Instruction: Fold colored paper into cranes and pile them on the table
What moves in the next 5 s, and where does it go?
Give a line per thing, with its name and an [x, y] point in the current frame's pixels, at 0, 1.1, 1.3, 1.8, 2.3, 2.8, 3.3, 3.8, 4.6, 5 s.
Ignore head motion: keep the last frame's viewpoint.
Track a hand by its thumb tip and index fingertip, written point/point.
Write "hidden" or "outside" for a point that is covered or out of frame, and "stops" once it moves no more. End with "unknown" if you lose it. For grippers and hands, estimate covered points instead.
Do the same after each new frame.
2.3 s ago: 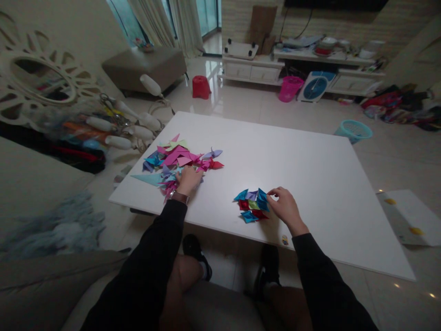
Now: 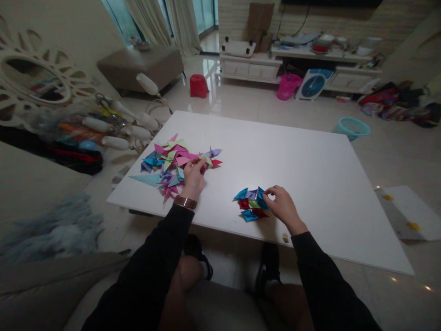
small shiny green paper crane: [207, 161] [255, 199] [255, 199] [269, 192] [273, 202] [271, 203] [273, 201] hidden hidden hidden
left hand: [207, 159]/[201, 160] [247, 205]/[250, 207] [246, 204]/[250, 206] [247, 200]/[253, 200] [243, 198]/[251, 197] [242, 198]/[249, 195] [237, 218]/[249, 194] [249, 217]/[253, 192] [251, 219]/[251, 188] [208, 170]/[200, 160]
right hand: [264, 194]/[264, 197] [265, 190]/[262, 191] [256, 200]/[255, 197] [267, 193]/[268, 196] [278, 202]/[278, 204] [274, 205]/[274, 206] [272, 204]/[271, 199] [266, 222]/[260, 191] [265, 219]/[262, 191] [265, 212]/[263, 187]

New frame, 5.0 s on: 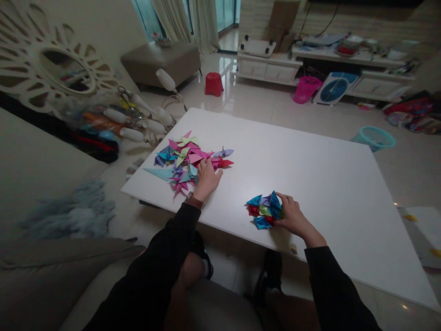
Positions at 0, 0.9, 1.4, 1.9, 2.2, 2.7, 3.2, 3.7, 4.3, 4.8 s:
small yellow paper crane: hidden hidden hidden hidden hidden hidden hidden [187, 152] [263, 206] [264, 204]
left hand: [220, 171]/[213, 160] [189, 156]/[188, 158] [205, 164]/[207, 161] [200, 162]/[198, 158] [197, 161]/[191, 154] [196, 162]/[195, 159] [196, 163]/[193, 161] [189, 152]/[189, 148] [261, 200]/[257, 198] [261, 199]/[258, 193]
right hand: [274, 219]/[274, 193] [281, 216]/[276, 194] [281, 215]/[275, 197] [281, 214]/[275, 198] [281, 214]/[274, 198] [281, 215]/[274, 200] [279, 213]/[273, 201] [279, 212]/[274, 202] [280, 199]/[277, 201] [267, 203]/[267, 205]

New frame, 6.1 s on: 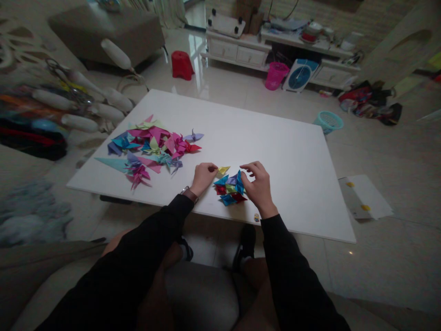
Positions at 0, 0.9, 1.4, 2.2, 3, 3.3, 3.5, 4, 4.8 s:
small shiny blue paper crane: hidden hidden [123, 143] [141, 145] [235, 177] [235, 175] [239, 172] [253, 176] [256, 188]
left hand: [217, 170]/[219, 170] [208, 163]/[211, 159] [156, 148]/[154, 144] [150, 150]/[142, 152] [225, 182]/[232, 181] [223, 176]/[229, 172] [222, 175]/[225, 167] [225, 180]/[226, 176] [221, 177]/[223, 173]
right hand: [244, 173]/[239, 170] [244, 172]/[239, 171] [239, 175]/[236, 174] [245, 174]/[241, 175] [241, 175]/[239, 170] [243, 176]/[240, 176] [249, 175]/[246, 176] [262, 179]/[257, 179] [267, 196]/[262, 194]

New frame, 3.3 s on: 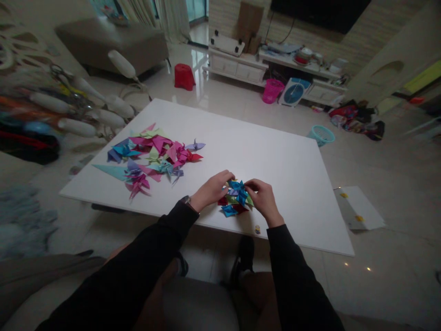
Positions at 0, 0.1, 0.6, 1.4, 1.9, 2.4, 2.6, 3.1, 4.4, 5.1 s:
small shiny blue paper crane: [239, 187] [243, 183] [255, 187] [258, 199] [258, 202] [255, 214] [251, 212] stops
lavender paper crane: [178, 172] [178, 172] [178, 172] [178, 172] [178, 172] [178, 172] [178, 172] [178, 172] hidden [214, 171]
left hand: [226, 187]/[233, 183] [225, 185]/[228, 178] [227, 190]/[227, 186] [223, 187]/[225, 183] [223, 188]/[225, 184] [223, 189]/[224, 185] [223, 190]/[224, 186] [222, 189]/[224, 185] [195, 176]/[191, 174] [214, 172]/[213, 163]
right hand: [246, 187]/[243, 188] [252, 187]/[249, 187] [263, 190]/[259, 189] [268, 207]/[263, 204] [262, 206]/[260, 198] [265, 213]/[258, 211] [261, 213]/[256, 211] [261, 202]/[258, 202] [257, 179]/[262, 173] [243, 182]/[243, 178]

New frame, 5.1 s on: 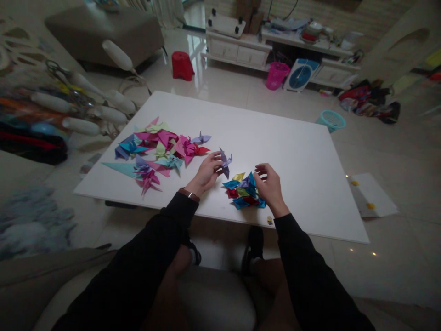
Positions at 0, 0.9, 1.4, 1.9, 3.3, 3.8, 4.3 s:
lavender paper crane: [225, 164] [240, 195] [238, 186] [275, 188] hidden [311, 202] [311, 202]
left hand: [224, 165]/[223, 155] [239, 191]/[241, 187] [238, 184]/[236, 179] [252, 190]/[252, 179] [242, 177]/[246, 177] [228, 166]/[230, 167] [211, 158]/[210, 156]
right hand: [255, 173]/[254, 169] [247, 201]/[246, 199] [243, 194]/[247, 189] [279, 193]/[285, 191] [272, 180]/[272, 181] [172, 169]/[178, 174] [210, 158]/[210, 160]

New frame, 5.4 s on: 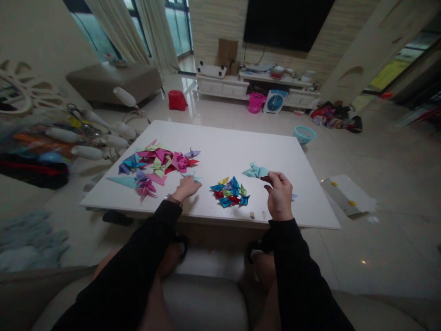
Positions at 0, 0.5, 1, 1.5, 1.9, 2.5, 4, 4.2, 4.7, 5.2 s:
pale blue paper crane: [256, 172] [242, 176] [225, 180] [224, 181] [222, 181] [221, 181] [222, 178] [222, 179] [222, 178] [257, 175]
right hand: [269, 172]/[269, 175] [255, 174]/[257, 178] [229, 178]/[234, 178] [223, 184]/[230, 179] [221, 183]/[227, 182] [220, 181]/[225, 185] [226, 179]/[229, 183] [224, 180]/[228, 185] [223, 180]/[227, 182] [262, 177]/[261, 177]

